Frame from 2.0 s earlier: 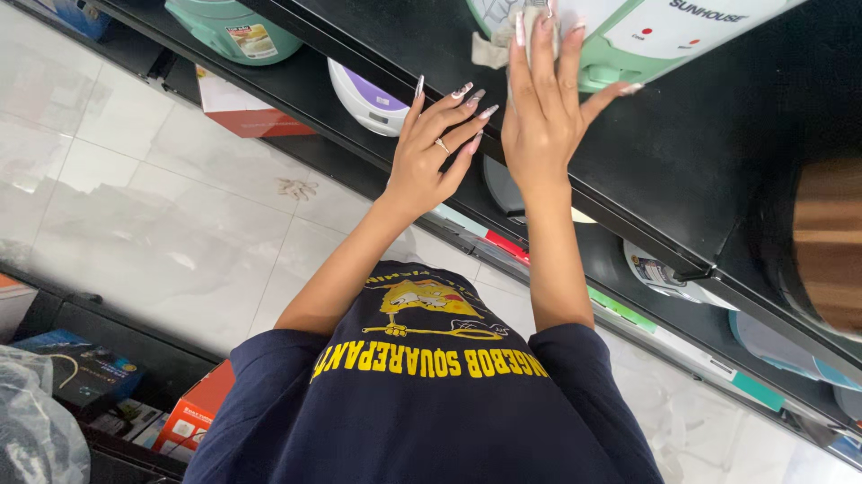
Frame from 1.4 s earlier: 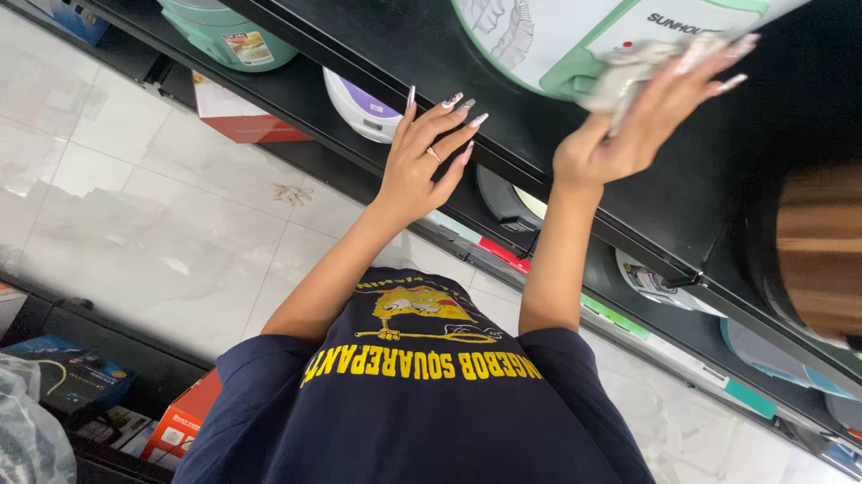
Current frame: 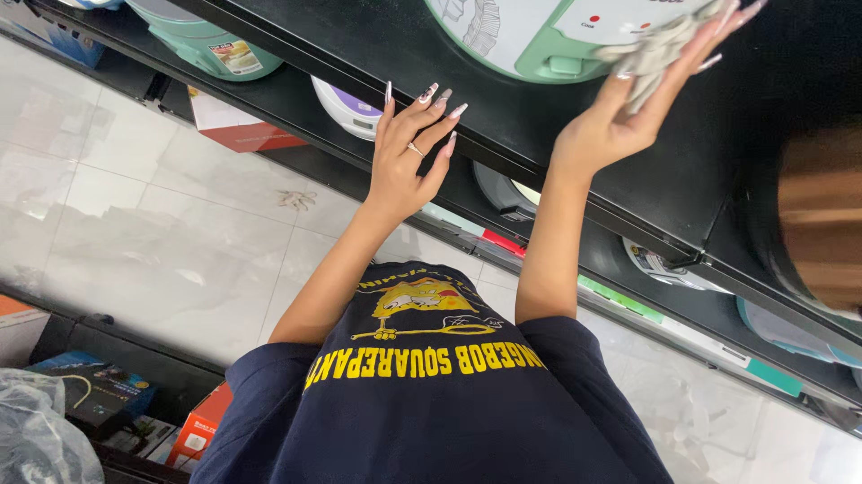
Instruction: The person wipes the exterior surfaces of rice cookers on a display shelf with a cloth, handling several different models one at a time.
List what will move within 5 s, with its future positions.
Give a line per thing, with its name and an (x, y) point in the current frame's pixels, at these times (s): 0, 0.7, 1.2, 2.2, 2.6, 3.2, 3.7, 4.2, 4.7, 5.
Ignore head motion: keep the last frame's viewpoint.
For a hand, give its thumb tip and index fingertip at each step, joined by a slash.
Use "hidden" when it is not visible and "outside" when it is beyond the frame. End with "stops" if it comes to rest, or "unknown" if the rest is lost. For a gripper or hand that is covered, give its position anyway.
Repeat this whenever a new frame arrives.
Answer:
crumpled off-white cloth: (656, 56) (658, 58) (641, 56) (580, 45) (503, 94) (355, 159) (316, 139) (274, 137) (251, 151) (205, 172)
left hand: (446, 146)/(454, 117) (445, 144)/(452, 117) (444, 142)/(451, 115) (429, 149)/(428, 117) (343, 178)/(338, 143) (224, 220)/(195, 183) (192, 193)/(157, 155) (180, 177)/(152, 136) (158, 157)/(137, 112) (151, 154)/(121, 106)
right hand: (619, 65)/(701, 37) (626, 70)/(707, 48) (609, 72)/(688, 48) (555, 80)/(659, 52) (489, 117)/(559, 109) (357, 172)/(391, 146) (319, 156)/(343, 120) (282, 153)/(294, 111) (255, 167)/(264, 137) (219, 185)/(196, 162)

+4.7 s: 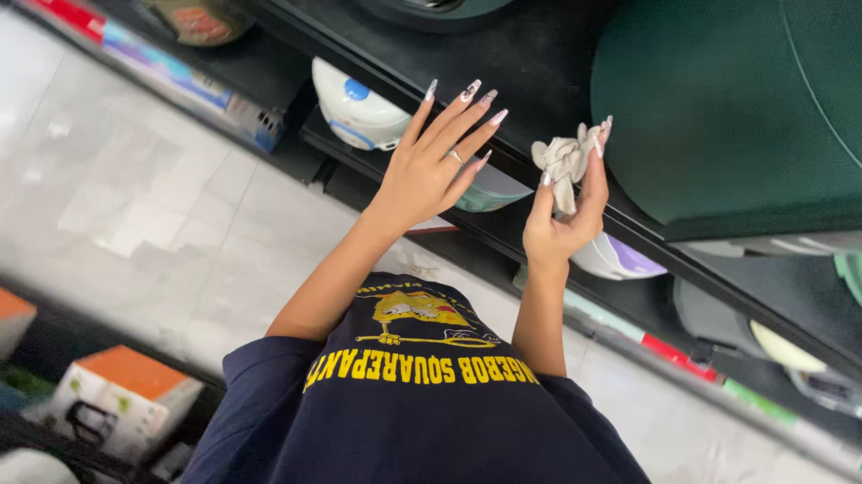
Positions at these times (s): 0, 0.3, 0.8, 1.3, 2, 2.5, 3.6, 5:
crumpled off-white cloth: (566, 161) (528, 179) (530, 176) (524, 172) (474, 105) (475, 100) (511, 161) (486, 114)
left hand: (478, 162)/(496, 119) (463, 159)/(483, 113) (460, 177)/(452, 76) (449, 177)/(430, 62) (447, 162)/(426, 61) (450, 157)/(426, 57) (453, 170)/(427, 66) (452, 167)/(438, 68)
right hand: (555, 176)/(601, 148) (524, 192)/(540, 168) (512, 187)/(546, 173) (507, 184)/(529, 171) (478, 130)/(489, 111) (488, 130)/(503, 110) (513, 165)/(519, 179) (489, 139)/(486, 116)

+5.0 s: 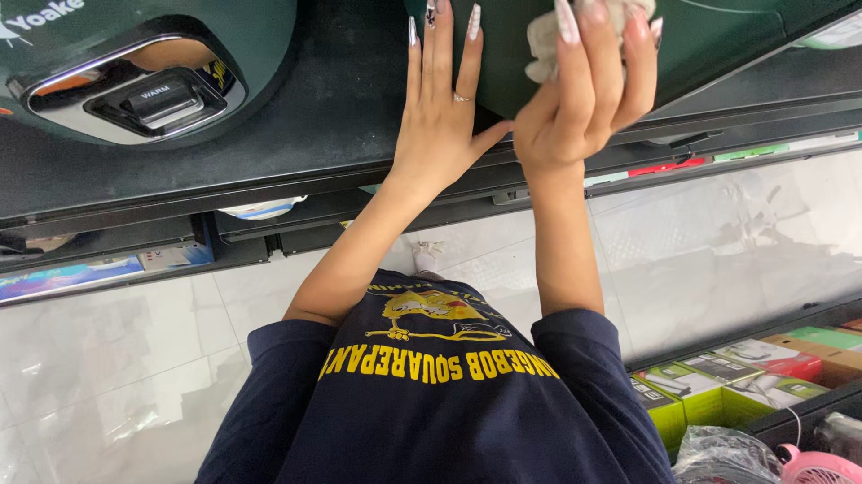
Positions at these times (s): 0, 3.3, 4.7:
crumpled off-white cloth: (566, 38) hidden (700, 124)
left hand: (507, 128)/(464, 36) (513, 133)/(469, 35) (496, 140)/(458, 55)
right hand: (576, 62)/(576, 36) outside (671, 161)/(704, 138)

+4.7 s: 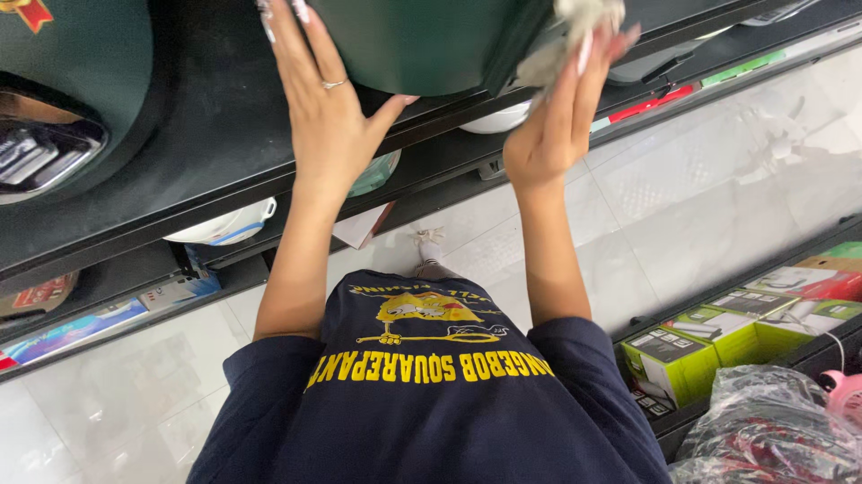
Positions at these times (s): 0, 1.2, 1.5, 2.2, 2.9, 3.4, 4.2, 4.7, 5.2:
crumpled off-white cloth: (566, 40) (578, 67) (586, 45) (551, 94) (624, 64) (559, 45) (481, 49) (468, 88) (453, 107)
left hand: (392, 111)/(304, 29) (402, 109)/(287, 26) (405, 112)/(290, 22) (405, 125)/(282, 31) (420, 119)/(299, 26) (409, 134)/(305, 93) (376, 144)/(330, 128) (391, 156)/(341, 132) (389, 161)/(348, 156)
right hand: (556, 87)/(570, 54) (591, 61)/(605, 1) (603, 31)/outside (574, 74)/(573, 41) (637, 88)/(655, 34) (574, 101)/(565, 54) (492, 92)/(487, 54) (496, 126)/(477, 93) (477, 141)/(467, 112)

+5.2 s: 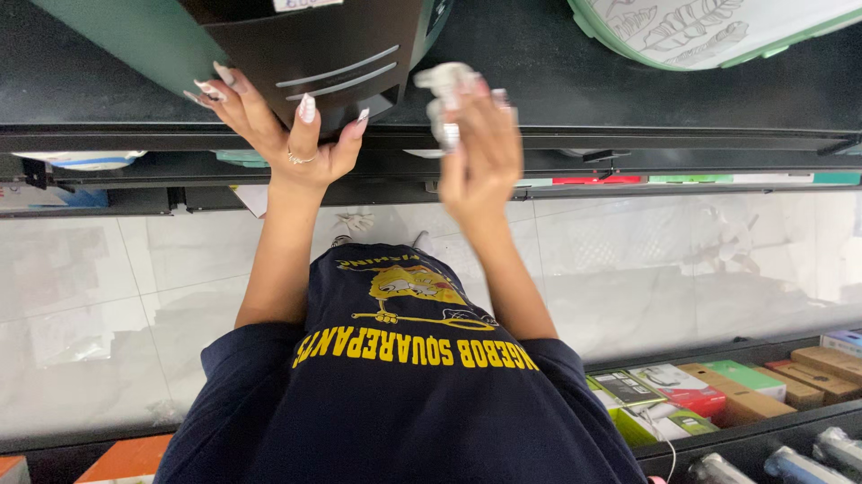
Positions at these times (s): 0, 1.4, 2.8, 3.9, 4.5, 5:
crumpled off-white cloth: (444, 94) (626, 76) (714, 73) (710, 25) (662, 17) (686, 75)
left hand: (363, 128)/(314, 106) (497, 152)/(512, 121) (625, 160)/(650, 90) (630, 143)/(650, 80) (624, 150)/(653, 87) (619, 142)/(659, 90)
right hand: (459, 137)/(458, 104) (632, 104)/(627, 88) (720, 100)/(720, 82) (737, 28)/(713, 13) (688, 28)/(664, 8) (695, 105)/(684, 79)

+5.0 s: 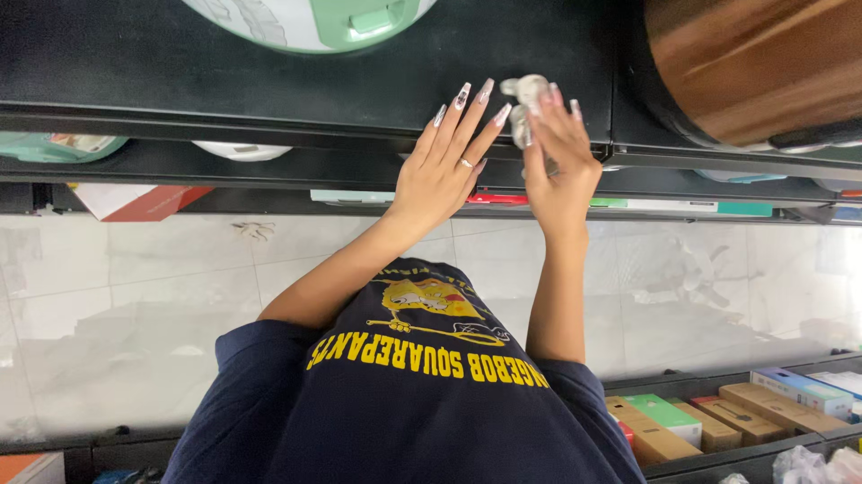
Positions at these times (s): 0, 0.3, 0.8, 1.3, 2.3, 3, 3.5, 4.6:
crumpled off-white cloth: (525, 104) (542, 133) (472, 155) (388, 171) outside outside outside outside
left hand: (478, 161)/(497, 114) (498, 173)/(492, 105) (457, 166)/(463, 118) (377, 178)/(383, 159) (266, 47)/outside (273, 63)/outside (274, 69)/outside (277, 72)/outside
right hand: (534, 133)/(525, 107) (568, 133)/(577, 99) (507, 152)/(501, 122) (411, 186)/(407, 137) outside outside outside (406, 6)/outside

